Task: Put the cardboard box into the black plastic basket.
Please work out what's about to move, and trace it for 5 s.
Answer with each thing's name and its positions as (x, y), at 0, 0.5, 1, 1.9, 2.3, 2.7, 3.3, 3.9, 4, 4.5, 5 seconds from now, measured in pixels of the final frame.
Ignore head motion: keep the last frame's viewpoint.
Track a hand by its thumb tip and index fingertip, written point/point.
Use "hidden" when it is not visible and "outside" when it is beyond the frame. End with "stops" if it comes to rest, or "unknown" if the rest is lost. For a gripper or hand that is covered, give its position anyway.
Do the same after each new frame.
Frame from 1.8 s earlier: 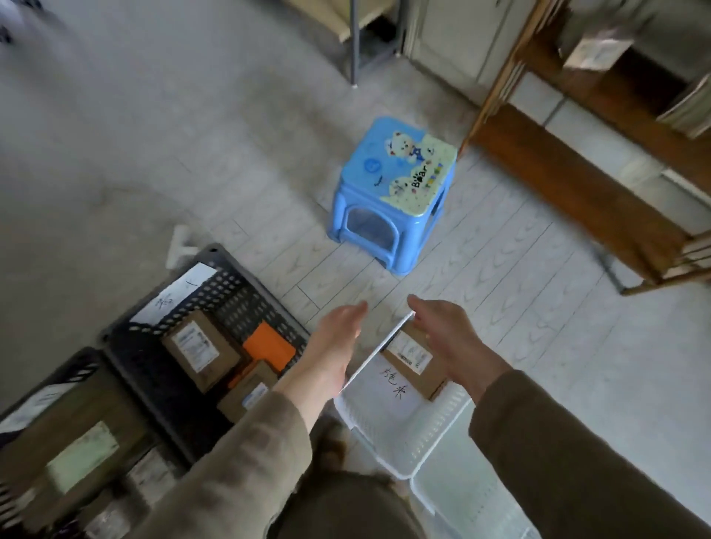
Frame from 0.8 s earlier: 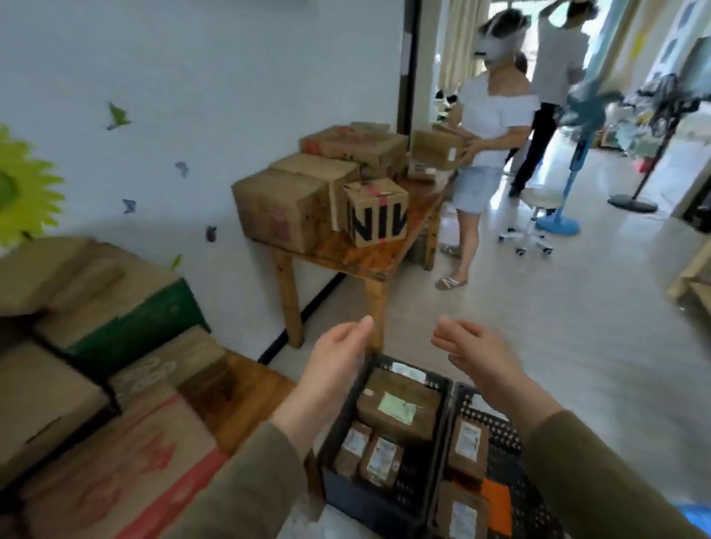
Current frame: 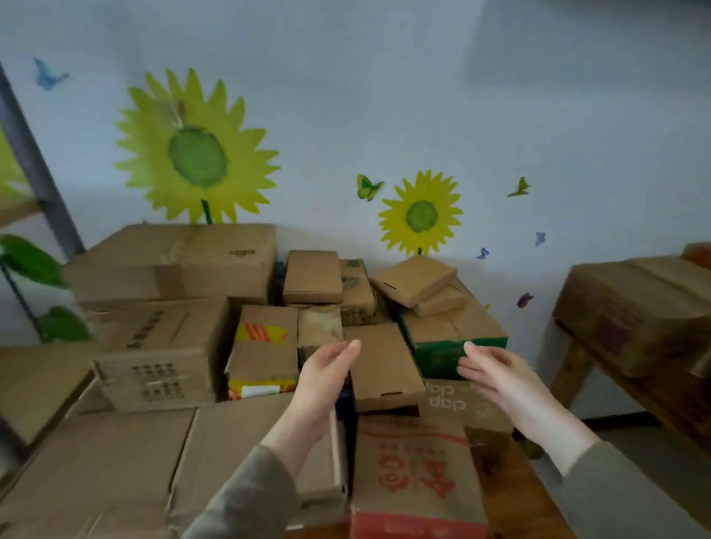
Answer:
flat cardboard box with white label and handwriting: (382, 365) (382, 365) (379, 370) (373, 283) (376, 283) (379, 290) (437, 331) outside outside outside outside
left hand: (359, 339)/(350, 339) (343, 357)/(329, 364) (370, 365)/(355, 378) (385, 305)/(365, 291) (397, 308)/(394, 287) (358, 307)/(336, 286) (408, 342)/(402, 332) outside/(655, 532) outside outside outside
right hand: (462, 344)/(459, 345) (406, 346)/(406, 354) (427, 367)/(431, 365) (398, 288)/(402, 276) (398, 283)/(394, 272) (406, 288)/(399, 277) (471, 318)/(476, 307) outside outside outside outside

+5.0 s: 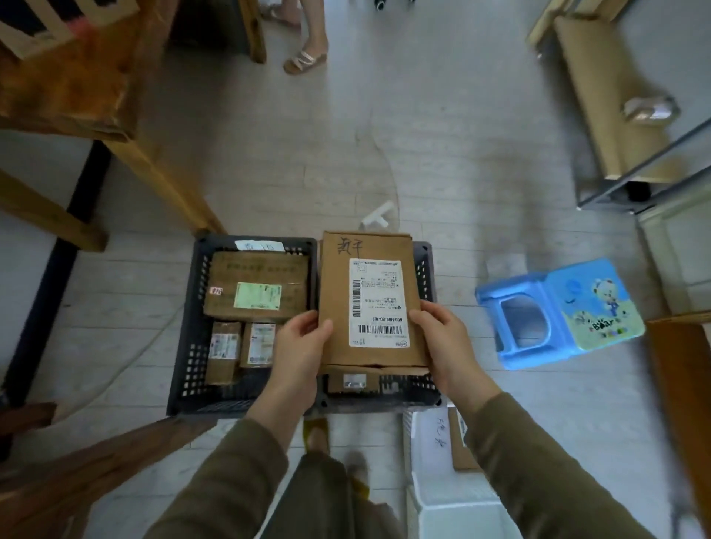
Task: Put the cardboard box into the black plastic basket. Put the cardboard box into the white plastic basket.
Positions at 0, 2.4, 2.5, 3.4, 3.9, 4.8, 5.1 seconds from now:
flat cardboard box with white label and handwriting: (371, 302) (349, 289) (351, 289) (349, 298) (349, 298) hidden hidden
right hand: (408, 308)/(410, 298) (370, 311)/(372, 307) (373, 309)/(374, 307) (353, 281)/(355, 273) (119, 426)/(131, 418) unknown

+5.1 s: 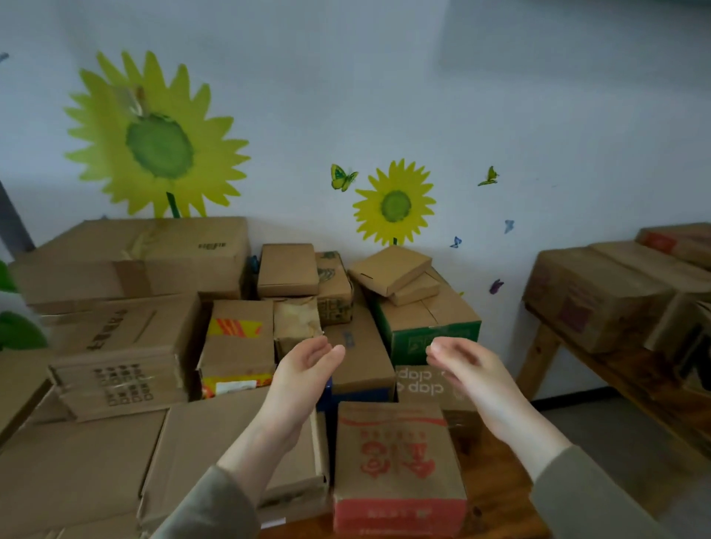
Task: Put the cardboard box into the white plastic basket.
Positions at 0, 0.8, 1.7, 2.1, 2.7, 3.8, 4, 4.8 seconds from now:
flat cardboard box with black-lettered red sticker: (390, 269) (406, 255) (398, 253) (388, 227) (378, 209) (390, 242) (401, 267) (538, 447)
left hand: (343, 343)/(327, 327) (383, 263)/(364, 263) (382, 250)/(367, 249) (373, 239)/(357, 229) (404, 248)/(395, 214) (364, 258)/(350, 250) (377, 288)/(365, 283) (498, 444)/(495, 436)
right hand: (430, 342)/(427, 336) (415, 275)/(417, 277) (414, 262)/(413, 255) (406, 248)/(403, 235) (382, 220)/(377, 220) (409, 242)/(403, 240) (423, 267)/(418, 260) (584, 471)/(583, 461)

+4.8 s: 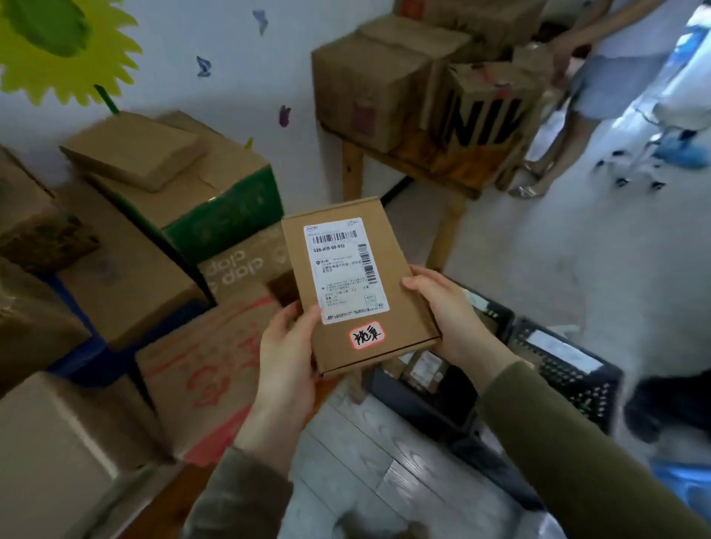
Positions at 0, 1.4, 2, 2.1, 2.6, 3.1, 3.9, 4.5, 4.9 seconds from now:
flat cardboard box with black-lettered red sticker: (358, 284) outside outside outside outside outside outside outside outside
left hand: (322, 304)/(318, 296) (639, 526)/(637, 528) outside outside outside outside outside outside outside
right hand: (401, 278)/(399, 268) outside outside outside outside outside outside outside outside

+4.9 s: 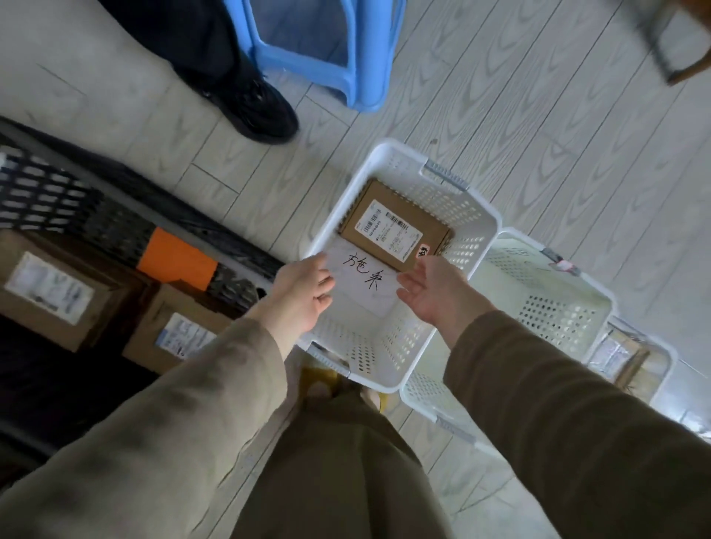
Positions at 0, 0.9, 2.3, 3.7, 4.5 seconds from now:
left hand: (326, 264)/(323, 265) outside unknown
right hand: (412, 268)/(406, 268) outside/(244, 464) unknown

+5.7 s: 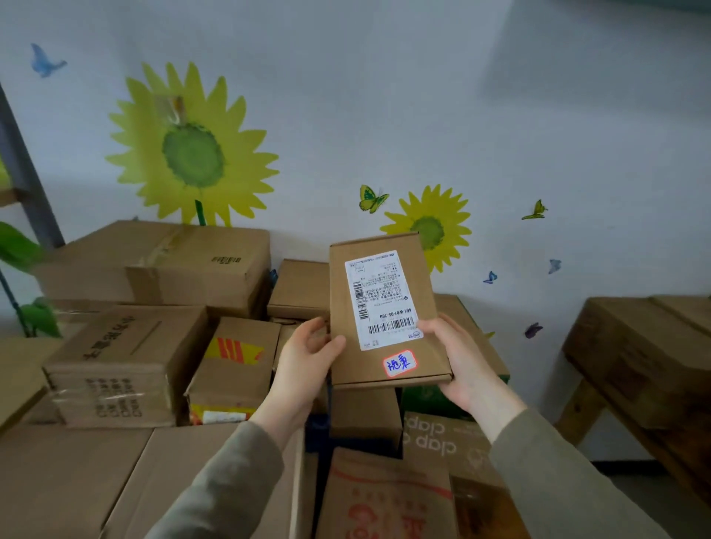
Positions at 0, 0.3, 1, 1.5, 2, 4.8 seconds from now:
flat cardboard box with blue-lettered red sticker: (387, 310) (387, 311) (509, 427) outside hidden hidden
left hand: (343, 337)/(321, 314) (342, 337)/(328, 319) (462, 419)/(468, 421) outside unknown
right hand: (414, 324)/(407, 313) (412, 321)/(405, 311) (559, 444)/(555, 425) outside unknown

